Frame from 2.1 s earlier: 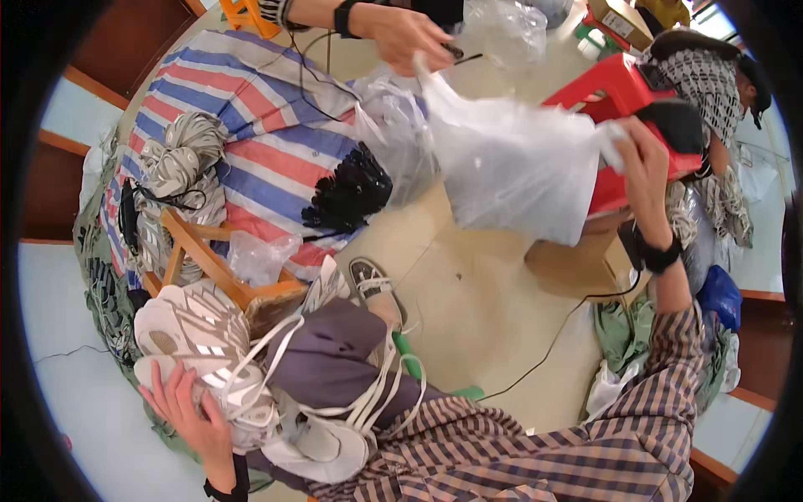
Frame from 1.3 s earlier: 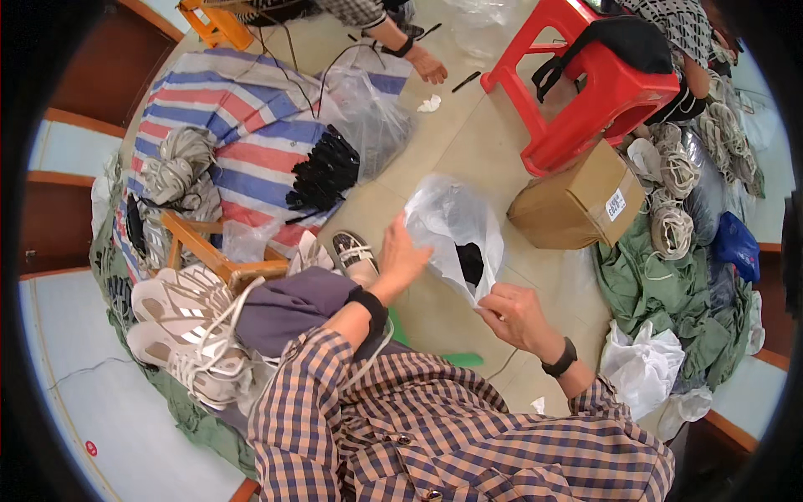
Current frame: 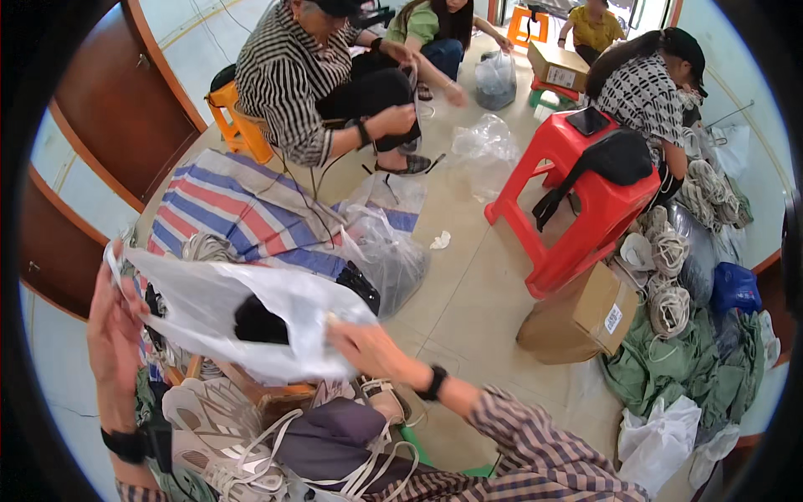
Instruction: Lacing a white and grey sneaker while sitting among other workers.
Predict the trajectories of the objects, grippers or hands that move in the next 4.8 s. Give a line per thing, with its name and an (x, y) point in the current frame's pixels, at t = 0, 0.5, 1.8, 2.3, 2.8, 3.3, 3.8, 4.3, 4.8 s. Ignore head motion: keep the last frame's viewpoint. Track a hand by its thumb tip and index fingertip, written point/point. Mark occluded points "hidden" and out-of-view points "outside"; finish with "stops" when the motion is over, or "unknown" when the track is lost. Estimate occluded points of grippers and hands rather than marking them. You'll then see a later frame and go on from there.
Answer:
white plastic bag of black straps: (251, 319) (233, 297) (259, 298) stops
white and grey sneaker: (238, 471) (238, 471) (238, 471) (238, 471) (238, 471) (238, 471) (238, 471) (252, 485) (249, 482)
left hand: (111, 281)/(120, 245) (139, 280)/(143, 287) (133, 278)/(134, 273) unknown
right hand: (339, 340)/(340, 340) (374, 285)/(370, 279) (339, 347)/(336, 342) (343, 320)/(347, 317) (359, 304)/(365, 296) (370, 327)/(374, 330) outside/(322, 495) unknown

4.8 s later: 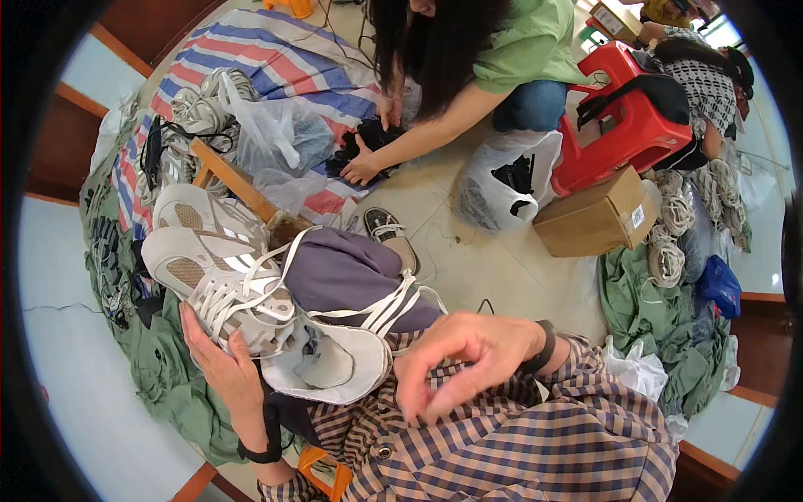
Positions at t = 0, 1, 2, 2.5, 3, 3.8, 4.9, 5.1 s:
left hand: (231, 330)/(187, 305) (221, 337)/(181, 310) (224, 334)/(183, 306) (219, 341)/(179, 311) (217, 330)/(176, 307) (224, 333)/(183, 308) stops
right hand: (441, 422)/(411, 419) (482, 242)/(478, 217) (506, 229)/(503, 219) (506, 232)/(507, 221) (493, 244)/(494, 235) (500, 243)/(502, 232) (366, 200)/(366, 185) (380, 238)/(371, 236)

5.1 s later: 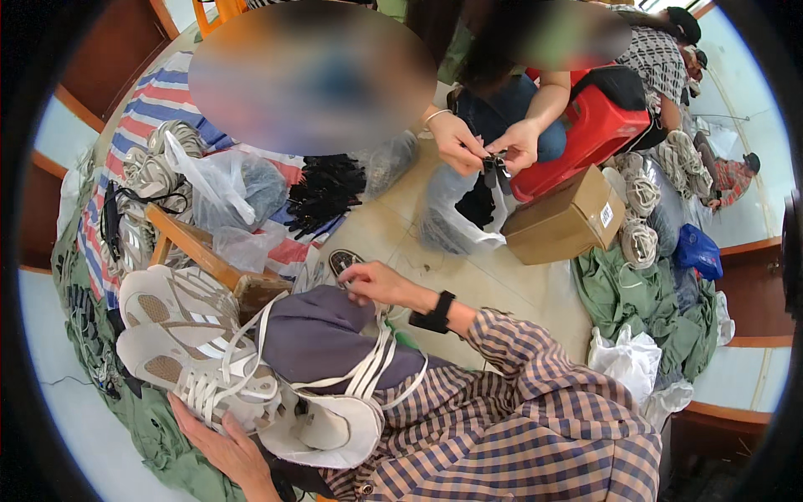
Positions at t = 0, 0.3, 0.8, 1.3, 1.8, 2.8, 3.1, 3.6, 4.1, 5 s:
white and grey sneaker: (238, 395) (239, 385) (239, 387) (231, 382) (235, 374) (226, 379) (224, 385) (223, 380) (233, 386) (237, 387)
left hand: (220, 412)/(173, 396) (220, 408)/(173, 390) (220, 411)/(173, 393) (227, 418)/(179, 403) (226, 418)/(185, 394) (198, 409)/(191, 415) (204, 417)/(192, 420) (258, 430)/(250, 423) (269, 429)/(260, 411) (249, 429)/(251, 420)
right hand: (349, 285)/(340, 283) (395, 302)/(385, 298) (384, 297)/(373, 290) (268, 389)/(237, 345) (259, 357)/(228, 333) (236, 336)/(241, 334) (229, 339)/(222, 331) (269, 381)/(246, 383) (242, 393)/(234, 380) (338, 290)/(330, 284)

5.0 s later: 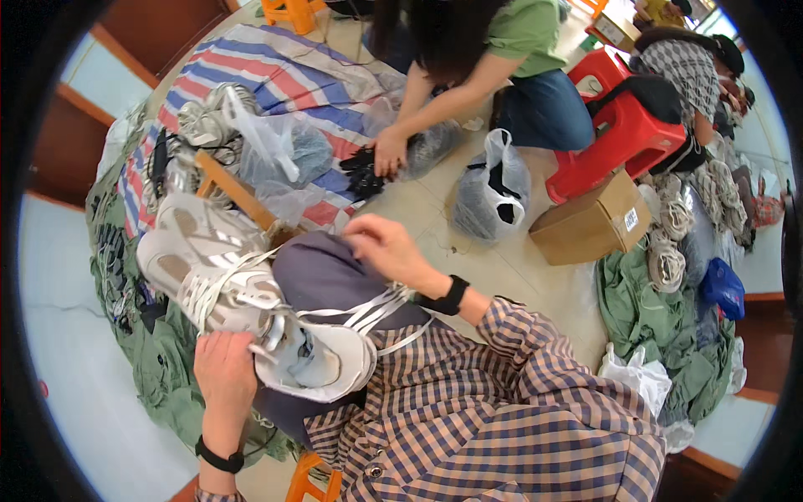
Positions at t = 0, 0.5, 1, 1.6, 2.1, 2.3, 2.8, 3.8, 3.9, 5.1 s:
translucent plastic bag of black straps: (491, 192) (493, 188) (476, 212) (497, 208) (491, 216) (489, 214) (476, 195) (483, 203) (484, 203) (490, 190)
left hand: (245, 355)/(249, 346) (463, 307)/(458, 241) (452, 237)/(452, 241) (448, 233)/(451, 235) (444, 221)/(440, 223) (428, 219)/(424, 221) (410, 192)/(416, 192) (427, 210)/(431, 199) (428, 209)/(432, 198) (427, 208)/(427, 191)
right hand: (356, 241)/(350, 235) (487, 224)/(490, 220) (502, 210)/(504, 201) (545, 177)/(532, 168) (535, 194)/(530, 189) (536, 184)/(529, 179) (521, 170)/(515, 173) (541, 184)/(544, 188) (542, 185)/(547, 187) (543, 179)/(536, 181)

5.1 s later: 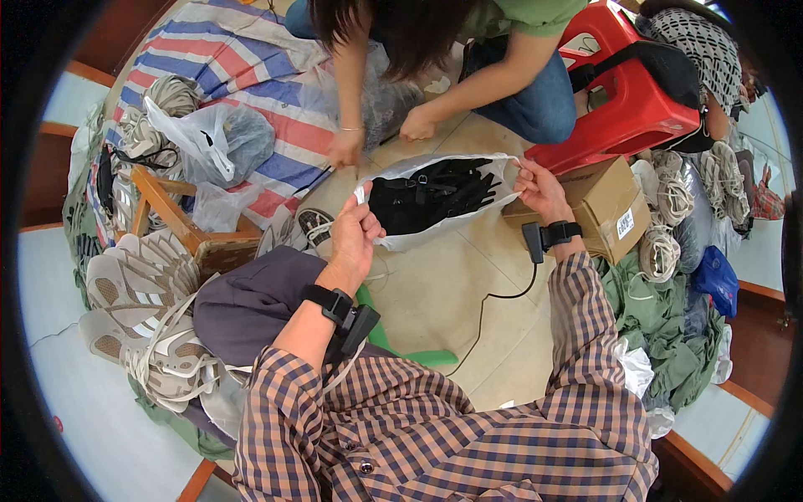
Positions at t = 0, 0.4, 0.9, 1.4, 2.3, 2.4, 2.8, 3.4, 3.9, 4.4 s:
white and grey sneaker: (169, 366) (169, 366) (169, 366) (169, 366) (169, 366) (169, 366) (169, 366) (181, 356) (187, 366) (200, 388)
left hand: (368, 208)/(371, 183) (371, 207)/(374, 183) (368, 209)/(371, 185) (372, 206)/(378, 188) (217, 90)/(231, 65) (211, 110)/(229, 81) (150, 409)/(154, 366) (193, 381)/(151, 368) (180, 397)/(153, 369) (159, 432)/(146, 404)
right hand: (521, 159)/(513, 161) (524, 161)/(516, 161) (524, 163)/(525, 165) (509, 155)/(506, 159) (331, 272)/(322, 258) (281, 333)/(269, 312) outside (223, 349)/(187, 308) (225, 366)/(197, 326) (262, 161)/(270, 153)

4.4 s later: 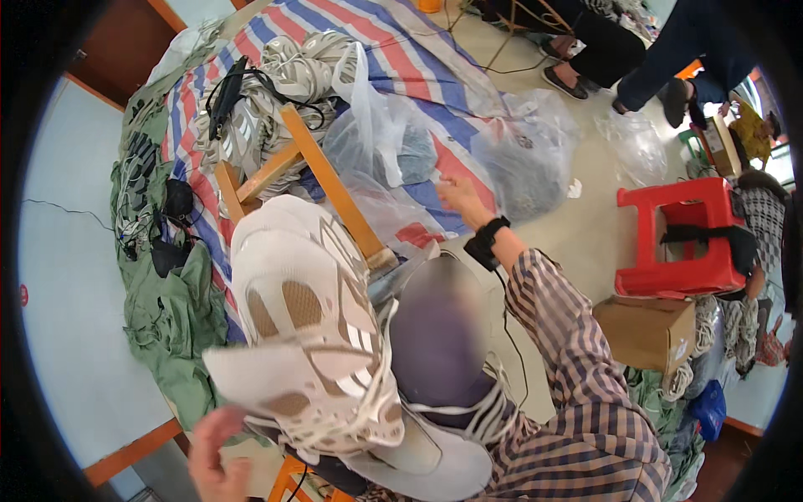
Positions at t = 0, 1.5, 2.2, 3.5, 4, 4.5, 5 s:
white plastic bag of black straps: (383, 141) (465, 198) (479, 204) (486, 230) (467, 222) (478, 195) (470, 224)
left hand: (246, 455)/(224, 408) (411, 132)/(389, 117) (436, 155)/(437, 162) (492, 176)/(484, 185) (494, 180)/(482, 177) (484, 126)/(469, 116) (428, 174)/(425, 172)
right hand: (433, 185)/(436, 180) (481, 268)/(476, 277) (502, 277)/(499, 281) (472, 283)/(469, 279) (439, 259)/(457, 221) (472, 224)/(477, 199) (479, 273)/(480, 271)

